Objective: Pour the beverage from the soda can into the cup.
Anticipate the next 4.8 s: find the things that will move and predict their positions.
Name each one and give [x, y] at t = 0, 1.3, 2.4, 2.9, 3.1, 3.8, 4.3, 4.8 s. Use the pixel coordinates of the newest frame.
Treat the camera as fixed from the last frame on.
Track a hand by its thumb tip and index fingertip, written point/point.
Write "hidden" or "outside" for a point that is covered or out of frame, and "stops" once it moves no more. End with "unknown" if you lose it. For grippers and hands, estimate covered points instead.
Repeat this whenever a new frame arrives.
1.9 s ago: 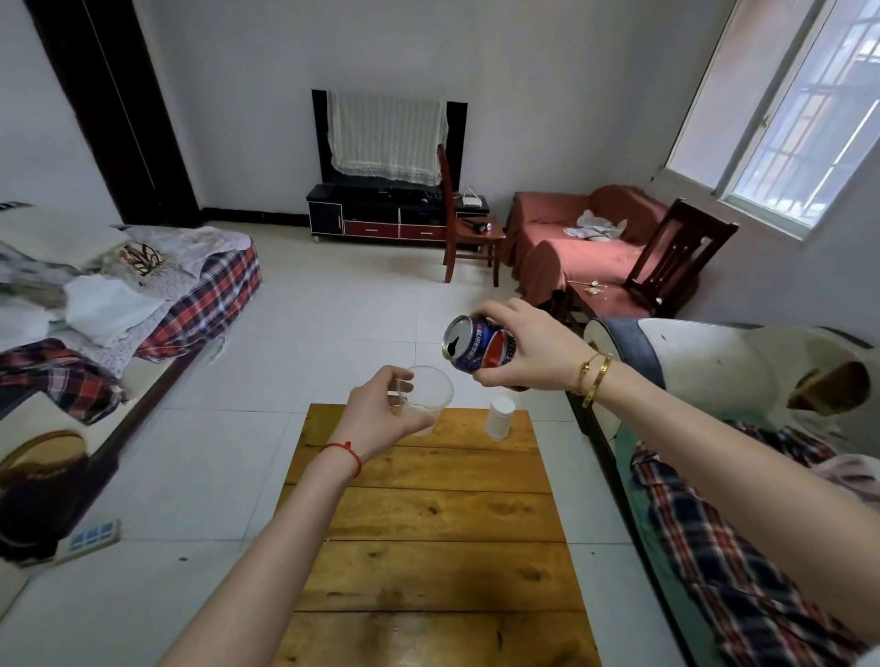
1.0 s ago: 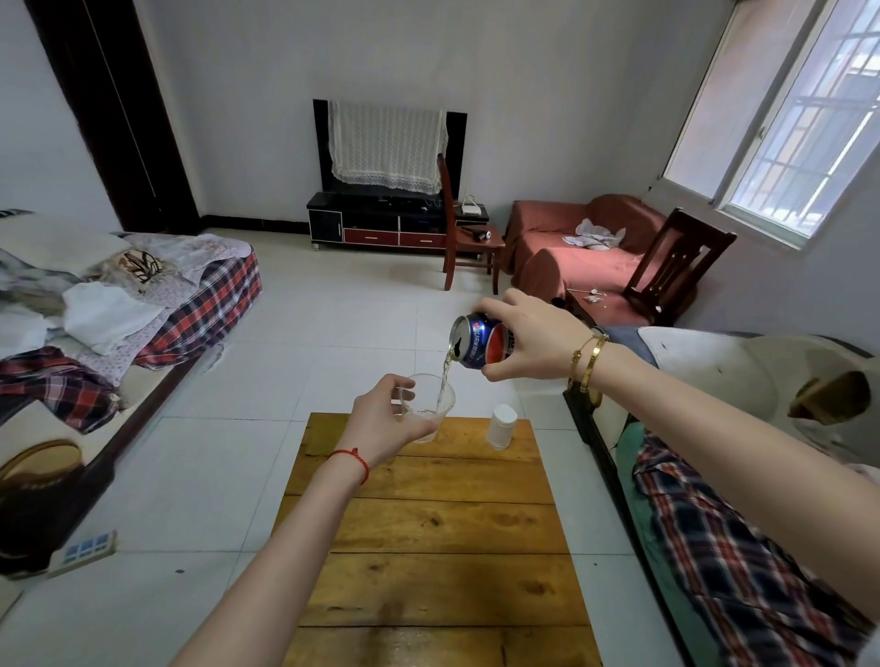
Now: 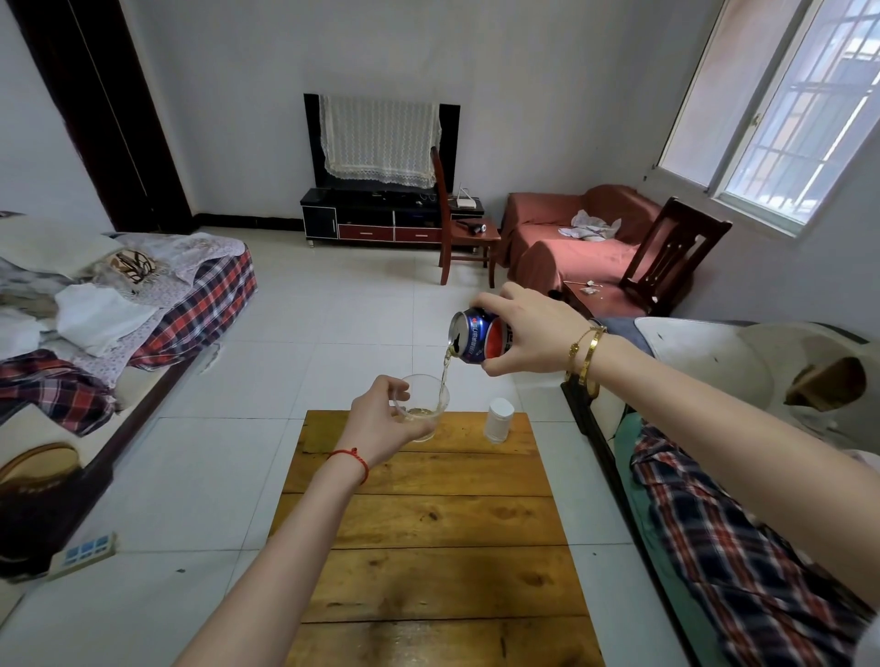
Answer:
blue Pepsi can: [481, 336] [478, 345] [481, 341] [480, 342] [480, 341] [476, 340] [467, 361] [463, 378]
clear plastic cup: [419, 406] [423, 411] [424, 414] [422, 418] [420, 418] [420, 412] [419, 421] [422, 428]
left hand: [440, 422]/[408, 386] [441, 429]/[411, 391] [442, 431]/[412, 393] [440, 436]/[410, 396] [438, 433]/[407, 395] [438, 429]/[408, 390] [436, 440]/[407, 401] [439, 446]/[412, 409]
right hand: [479, 365]/[473, 311] [479, 374]/[471, 319] [486, 372]/[475, 315] [485, 373]/[473, 315] [484, 373]/[472, 313] [480, 370]/[469, 311] [471, 389]/[461, 333] [468, 405]/[455, 352]

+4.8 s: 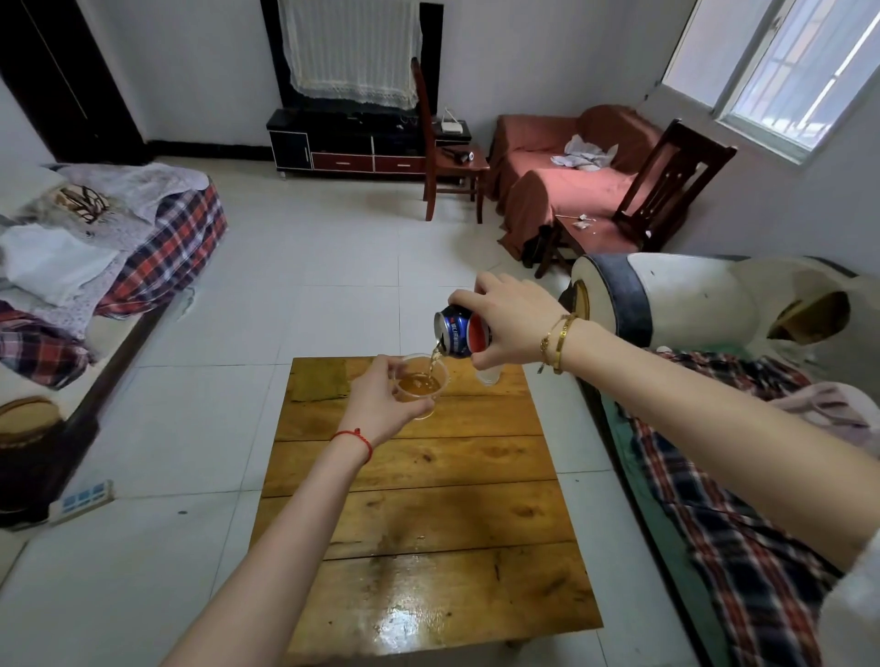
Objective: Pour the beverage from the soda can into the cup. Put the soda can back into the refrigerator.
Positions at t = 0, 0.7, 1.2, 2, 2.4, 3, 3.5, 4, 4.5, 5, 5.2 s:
blue Pepsi can: [462, 330] [450, 329] [465, 392] [478, 489] [473, 496] [474, 498] [474, 479] [455, 473] [425, 537] outside outside
clear plastic cup: [418, 384] [409, 377] [392, 414] [383, 512] stops
left hand: [437, 402]/[406, 363] [428, 390]/[397, 356] [411, 425]/[384, 396] [400, 522]/[377, 498] [402, 526]/[378, 501] [392, 554]/[381, 546] [446, 495]/[457, 504] [432, 482]/[443, 494] [400, 556]/[416, 561] outside outside
right hand: [468, 360]/[452, 300] [447, 357]/[444, 306] [453, 403]/[469, 369] [466, 502]/[482, 478] [462, 509]/[477, 483] [464, 511]/[482, 488] [469, 492]/[484, 463] [474, 476]/[475, 453] [449, 536]/[437, 505] outside outside

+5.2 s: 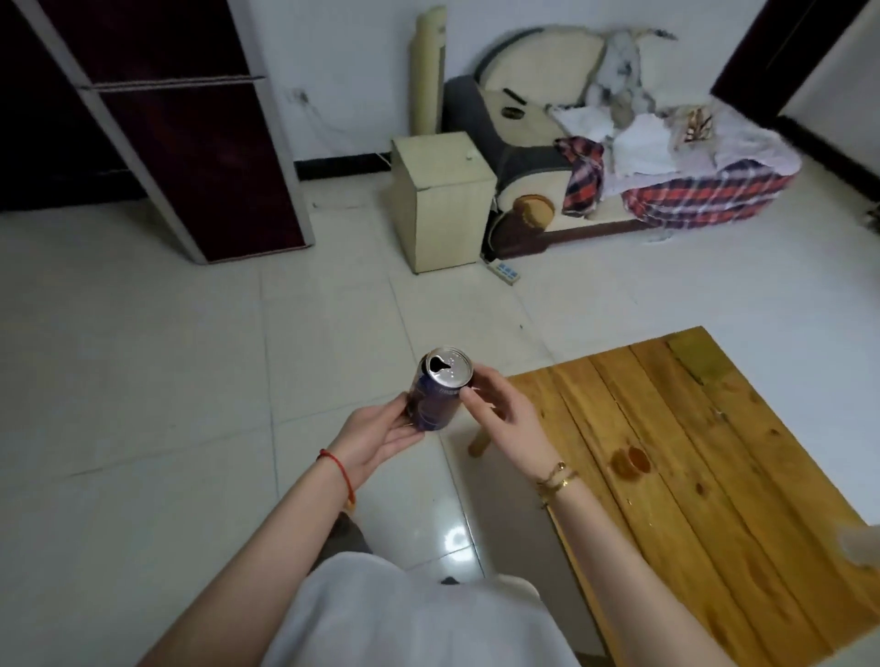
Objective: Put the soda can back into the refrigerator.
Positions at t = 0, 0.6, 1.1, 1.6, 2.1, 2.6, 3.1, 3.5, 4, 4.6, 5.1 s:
blue Pepsi can: [439, 389] [138, 289] outside outside outside outside outside outside outside outside outside
maroon upper refrigerator door: [158, 38] [158, 38] [158, 38] [158, 38] [158, 38] [158, 38] [158, 38] [158, 38] outside outside outside
left hand: [410, 394]/[421, 406] [127, 311]/[151, 325] outside/[30, 279] outside outside outside outside outside outside outside outside
right hand: [461, 392]/[459, 371] [161, 283]/[162, 271] [12, 219]/[17, 214] outside outside outside outside outside outside outside outside

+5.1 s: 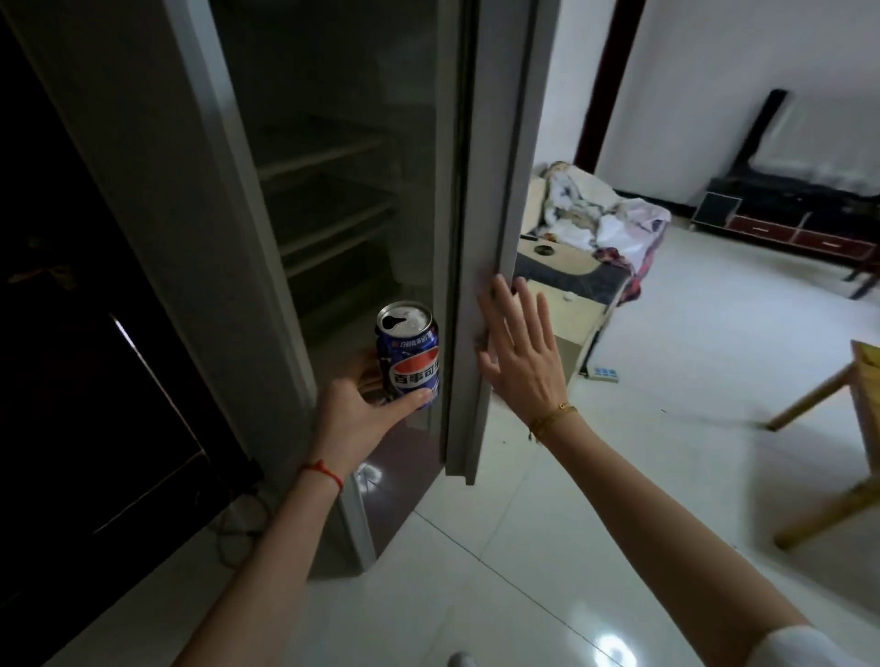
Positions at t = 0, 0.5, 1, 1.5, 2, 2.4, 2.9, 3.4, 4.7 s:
blue Pepsi can: [408, 355] [522, 319] [617, 267] [676, 178] [660, 174] [650, 200] [649, 203] [637, 212] hidden
maroon upper refrigerator door: [481, 213] [548, 202] [562, 183] [565, 172] [565, 166] [568, 160] [573, 163] [590, 168] [423, 157]
left hand: [425, 401]/[401, 355] [530, 364]/[506, 320] [628, 307]/[596, 272] [679, 218]/[652, 184] [669, 204]/[639, 185] [653, 228]/[639, 209] [659, 223]/[618, 201] [637, 263]/[620, 236] [379, 313]/[336, 274]
right hand: [487, 339]/[490, 288] [595, 329]/[641, 280] [669, 303]/[704, 254] [715, 262]/[723, 227] [735, 229]/[718, 240] [736, 229]/[719, 238] [735, 234]/[721, 248] [722, 252]/[709, 244] [385, 303]/[385, 256]

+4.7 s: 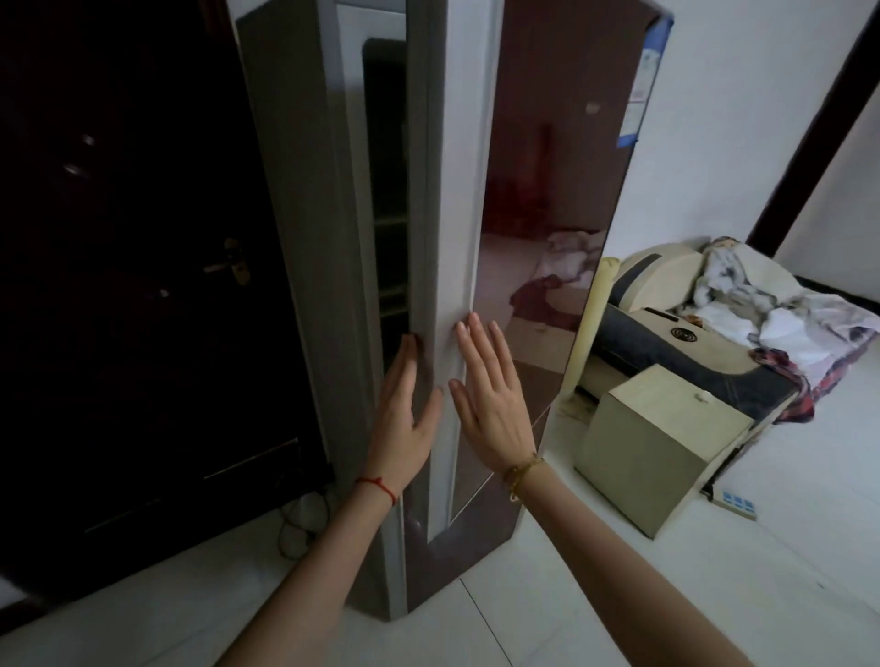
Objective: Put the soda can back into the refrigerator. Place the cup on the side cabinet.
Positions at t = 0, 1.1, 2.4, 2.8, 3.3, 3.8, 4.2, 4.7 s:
maroon upper refrigerator door: [536, 234] [495, 335] stops
left hand: [444, 385]/[414, 335] [363, 364]/[336, 320] outside/[769, 619] outside outside outside outside outside
right hand: [453, 376]/[466, 328] [400, 333]/[402, 289] outside outside unknown

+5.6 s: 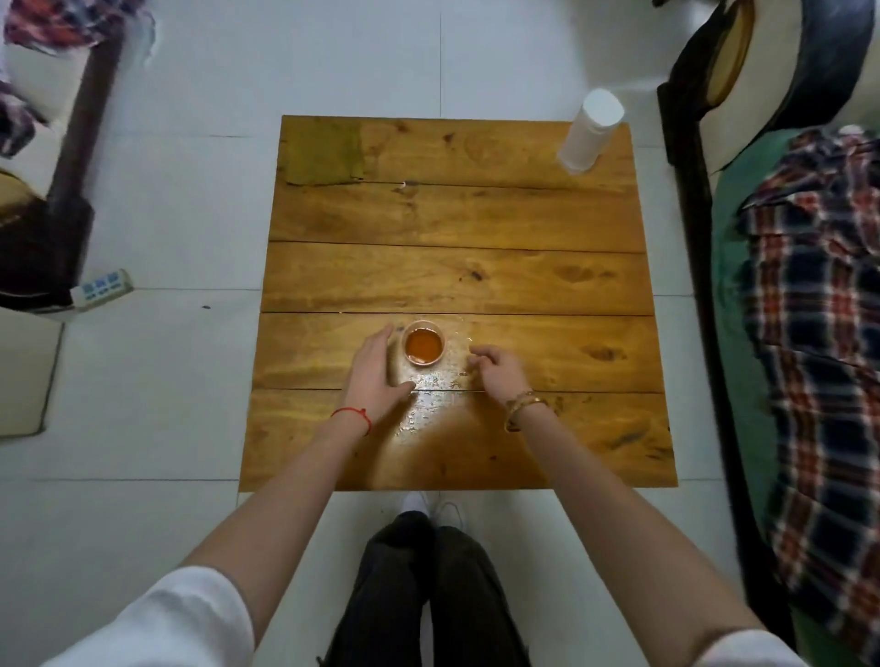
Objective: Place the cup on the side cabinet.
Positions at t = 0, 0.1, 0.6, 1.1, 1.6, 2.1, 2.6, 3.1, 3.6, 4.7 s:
clear plastic cup: [422, 344] [422, 344] [425, 345] [404, 359] [318, 524] outside outside outside outside outside
left hand: [417, 387]/[392, 325] [421, 382]/[395, 325] [432, 363]/[415, 331] [417, 390]/[392, 342] [339, 603]/[282, 513] outside outside outside outside outside
right hand: [483, 362]/[471, 355] [470, 364]/[460, 358] [450, 355]/[436, 355] [442, 366]/[426, 375] [388, 512]/[359, 543] [76, 662]/outside outside outside outside outside

